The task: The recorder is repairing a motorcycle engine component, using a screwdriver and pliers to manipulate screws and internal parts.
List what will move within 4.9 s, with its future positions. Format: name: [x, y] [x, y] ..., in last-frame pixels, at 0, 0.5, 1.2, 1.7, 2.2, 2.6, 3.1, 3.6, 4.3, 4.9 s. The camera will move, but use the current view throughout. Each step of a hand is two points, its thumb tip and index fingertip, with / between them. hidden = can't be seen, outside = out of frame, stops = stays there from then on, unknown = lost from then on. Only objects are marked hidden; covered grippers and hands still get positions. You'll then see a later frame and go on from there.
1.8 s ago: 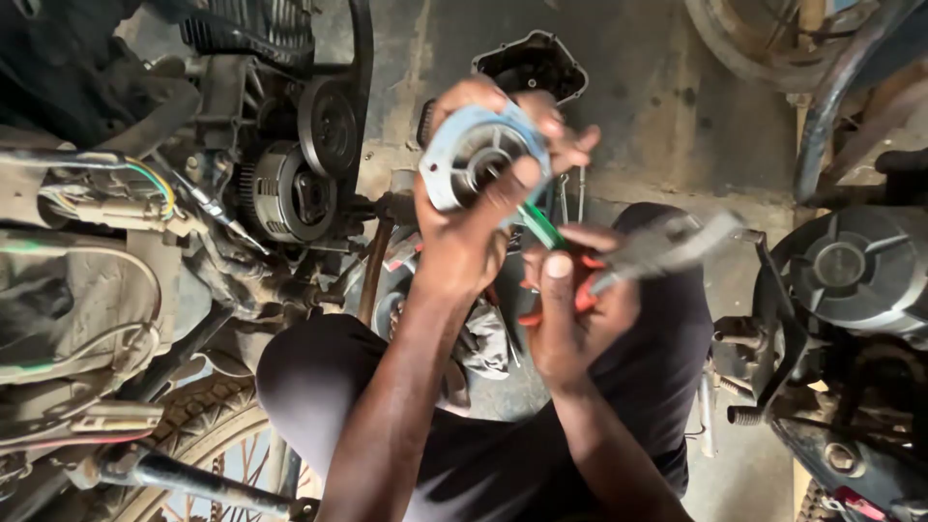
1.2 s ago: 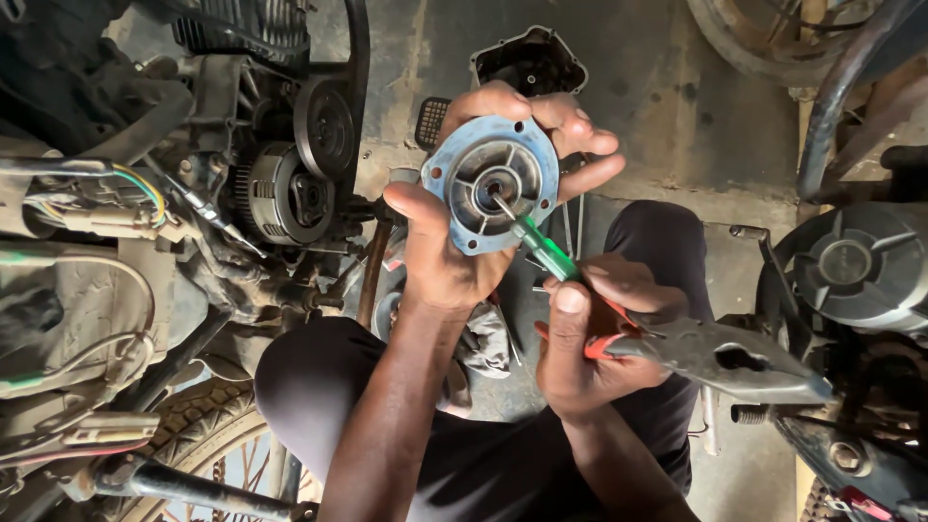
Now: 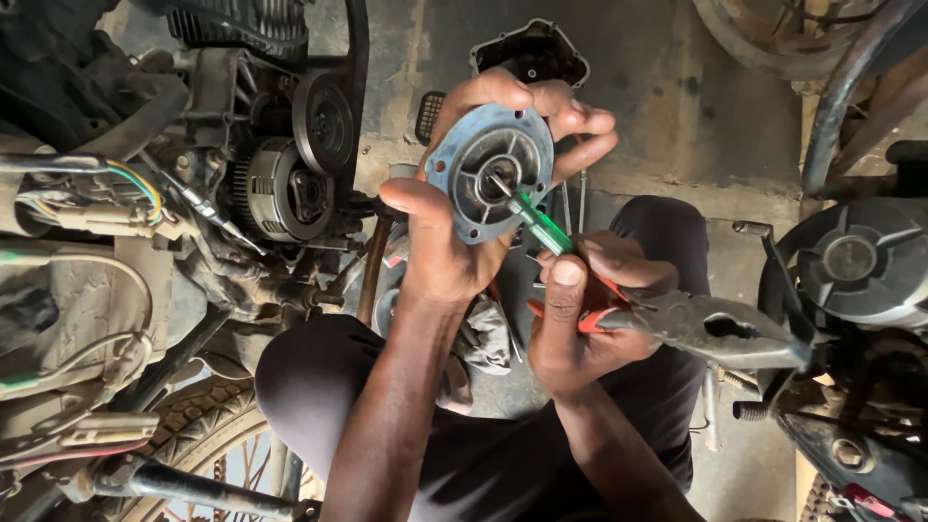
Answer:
round metal cover with blue gasket: [490, 173] [487, 172] [498, 170] [494, 165] [494, 162] [488, 161] [451, 140] [451, 146] [464, 154] [448, 151]
small green screwdriver: [535, 220] [533, 221] [537, 220] [537, 213] [535, 212] [533, 211] [518, 190] [519, 199] [531, 209] [518, 207]
red-handled pliers: [660, 318] [658, 324] [649, 332] [652, 317] [646, 319] [624, 304] [610, 228] [629, 236] [651, 267] [634, 269]
left hand: [380, 203]/[520, 139] [369, 189]/[513, 139] [398, 190]/[528, 132] [383, 168]/[519, 120] [389, 164]/[516, 119] [514, 173]/[521, 117] [505, 170]/[448, 104] [516, 172]/[457, 100] [531, 186]/[480, 112] [520, 182]/[463, 109]
right hand: [568, 262]/[600, 259] [566, 266]/[596, 264] [565, 263]/[594, 262] [571, 256]/[595, 263] [561, 256]/[593, 257] [549, 247]/[581, 247] [536, 214]/[551, 208] [546, 243]/[567, 200] [555, 240]/[570, 230] [545, 244]/[564, 231]

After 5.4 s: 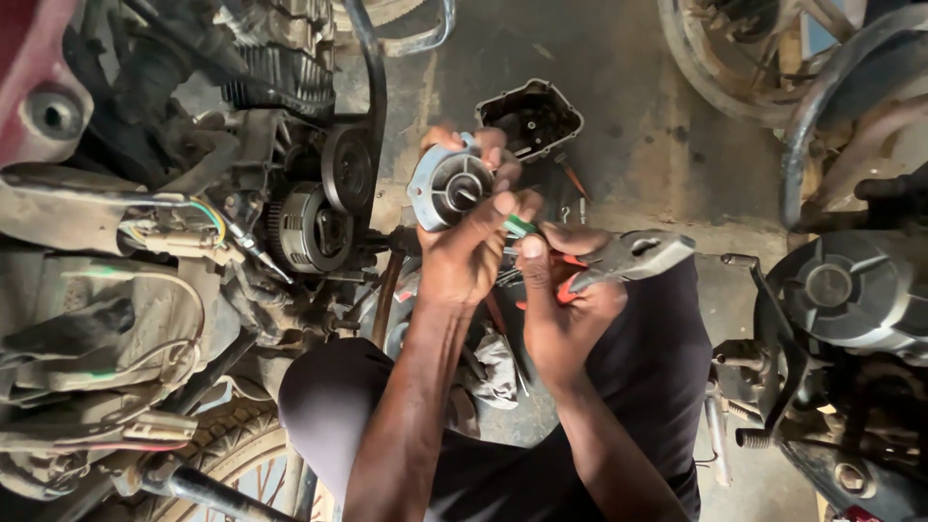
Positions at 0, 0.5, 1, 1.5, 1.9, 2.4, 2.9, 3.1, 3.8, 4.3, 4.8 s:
round metal cover with blue gasket: [452, 187] [441, 178] [442, 179] [454, 181] [449, 180] [427, 181] [450, 178] [460, 176] [466, 173] [470, 171] [476, 161]
small green screwdriver: [513, 223] [508, 222] [513, 221] [521, 218] [518, 218] [498, 213] [514, 213] [514, 210] [510, 206] [515, 203] [524, 201]
red-handled pliers: [603, 265] [582, 255] [614, 260] [623, 261] [618, 259] [597, 247] [603, 248] [609, 247] [601, 261] [607, 253] [602, 248]
left hand: [513, 207]/[456, 151] [496, 192]/[436, 134] [502, 200]/[444, 148] [513, 201]/[458, 145] [512, 196]/[456, 146] [476, 190]/[421, 152] [498, 186]/[454, 140] [476, 182]/[470, 112] [393, 171]/[478, 88] [419, 163]/[479, 91] [501, 153]/[501, 98]
right hand: [533, 245]/[548, 235] [541, 249]/[540, 221] [535, 247]/[555, 225] [544, 248]/[561, 227] [538, 247]/[557, 228] [522, 240]/[532, 219] [521, 240]/[539, 215] [526, 237]/[546, 215] [528, 242]/[550, 219] [530, 233]/[548, 222] [530, 230]/[552, 211]

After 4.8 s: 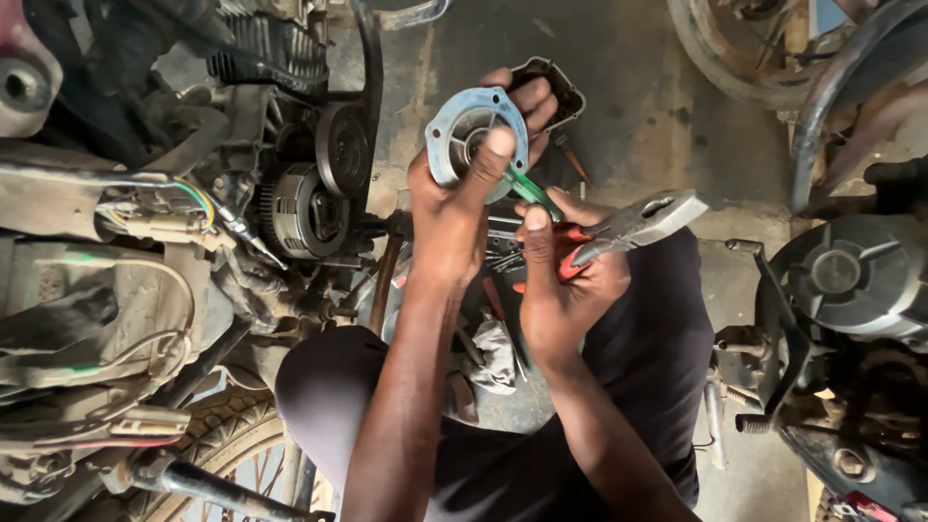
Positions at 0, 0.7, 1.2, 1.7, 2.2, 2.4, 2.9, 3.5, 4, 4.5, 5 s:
round metal cover with blue gasket: [476, 144] [478, 142] [478, 140] [476, 138] [472, 139] [470, 138] [473, 137] [478, 139] [479, 142] [479, 140] [494, 142]
red-handled pliers: [608, 236] [604, 232] [632, 226] [633, 229] [625, 232] [620, 233] [631, 219] [636, 211] [634, 223] [635, 226] [623, 235]
left hand: [503, 135]/[502, 77] [511, 147]/[522, 96] [509, 142]/[525, 92] [512, 147]/[521, 91] [465, 128]/[513, 85] [408, 127]/[491, 64] [416, 136]/[495, 73] [434, 134]/[502, 77] [430, 137]/[503, 84] [416, 126]/[503, 76] [460, 131]/[522, 95]
right hand: [533, 217]/[556, 197] [532, 215]/[554, 194] [564, 218]/[568, 192] [556, 211]/[568, 198] [549, 220]/[561, 205] [547, 217]/[566, 202] [552, 210]/[565, 200] [558, 204]/[570, 198] [552, 212]/[562, 203] [556, 211]/[568, 205] [546, 210]/[565, 202]

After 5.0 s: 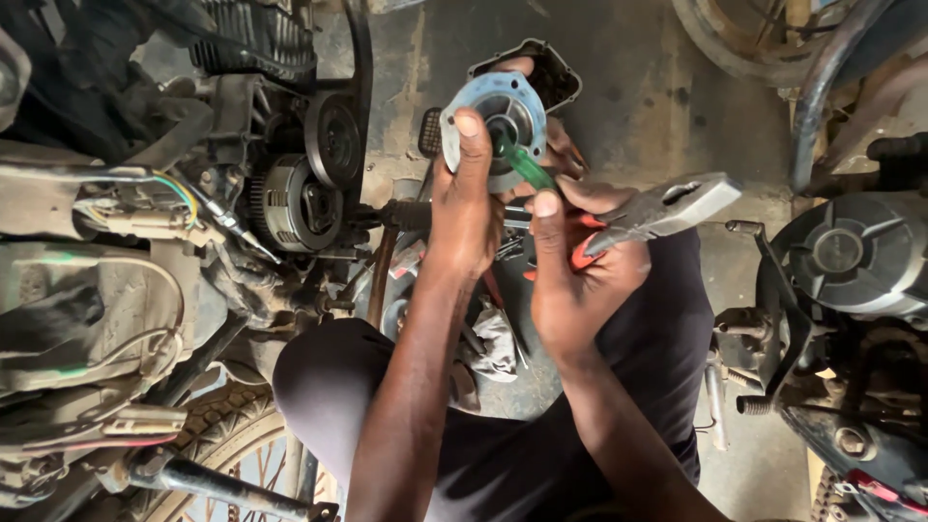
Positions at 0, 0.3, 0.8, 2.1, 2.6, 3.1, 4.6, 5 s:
round metal cover with blue gasket: [493, 130] [489, 134] [489, 136] [483, 136] [481, 135] [475, 131] [449, 135] [445, 123]
small green screwdriver: [526, 165] [541, 171] [533, 174] [527, 175] [524, 175] [525, 177] [497, 174] [492, 173]
red-handled pliers: [628, 225] [655, 237] [646, 235] [636, 241] [631, 244] [616, 235] [569, 240] [593, 251]
left hand: [458, 120]/[521, 81] [441, 115]/[521, 75] [432, 118]/[525, 79] [432, 120]/[515, 82] [442, 122]/[514, 82] [516, 135]/[500, 89] [470, 128]/[467, 76] [472, 121]/[457, 80]
right hand: [548, 201]/[567, 192] [570, 206]/[594, 201] [558, 205]/[578, 206] [556, 212]/[572, 205] [553, 212]/[570, 208] [542, 204]/[559, 196] [532, 238]/[545, 237] [542, 225]/[556, 227]

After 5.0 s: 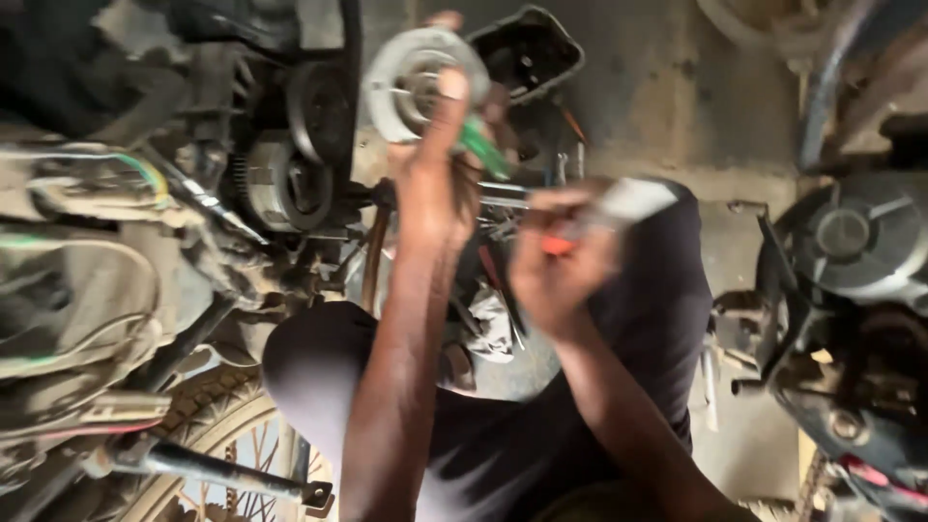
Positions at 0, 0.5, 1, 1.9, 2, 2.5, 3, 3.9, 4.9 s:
round metal cover with blue gasket: [423, 87] [461, 105] [456, 100] [450, 106] [457, 107] [462, 133] [466, 136] hidden [381, 131]
small green screwdriver: [477, 142] [514, 170] [511, 169] [497, 148] [514, 159] [574, 210] [564, 217] hidden hidden
red-handled pliers: [587, 225] [565, 242] [646, 295] [560, 174] [585, 185] [648, 228] [625, 226] [475, 276] [472, 319]
long red-handled screwdriver: [500, 294] [500, 294] [500, 294] [500, 294] [500, 294] hidden hidden hidden [674, 170]
left hand: [452, 83]/[436, 38] [515, 112]/[493, 56] [510, 101]/[489, 36] [482, 93]/[473, 44] [418, 98]/[480, 48] [364, 104]/[512, 87] [377, 101]/[514, 94] unknown
right hand: [532, 199]/[548, 200] [515, 220]/[531, 223] [563, 232]/[581, 238] [494, 202]/[535, 162] [511, 201]/[551, 165] [594, 227]/[618, 202] [580, 224]/[596, 203] [471, 284]/[478, 265] [678, 214]/[703, 184]

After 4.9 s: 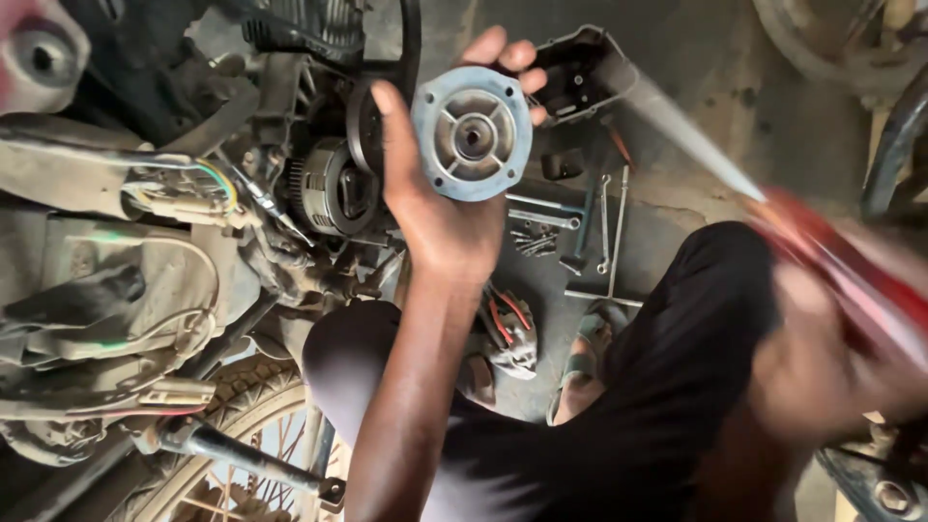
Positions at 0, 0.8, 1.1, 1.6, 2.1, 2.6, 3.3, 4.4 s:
round metal cover with blue gasket: [471, 133] [475, 143] [455, 147] [443, 154] [442, 149] [507, 145] [517, 242] [482, 275]
long red-handled screwdriver: [761, 203] [637, 310] [611, 291] [574, 295] [566, 304] [621, 265] [597, 230] [557, 269]
left hand: [371, 95]/[497, 55] [379, 103]/[494, 64] [372, 109]/[473, 77] [369, 125]/[466, 105] [367, 124]/[461, 95] [458, 133]/[517, 96] [488, 244]/[502, 236] [477, 281]/[471, 285]
right hand: [756, 247]/[788, 221] [678, 385]/[744, 367] [651, 360]/[697, 328] [596, 343]/[615, 305] [585, 353]/[599, 306] [665, 321]/[680, 281] [614, 235]/[605, 220] [575, 271]/[568, 254]

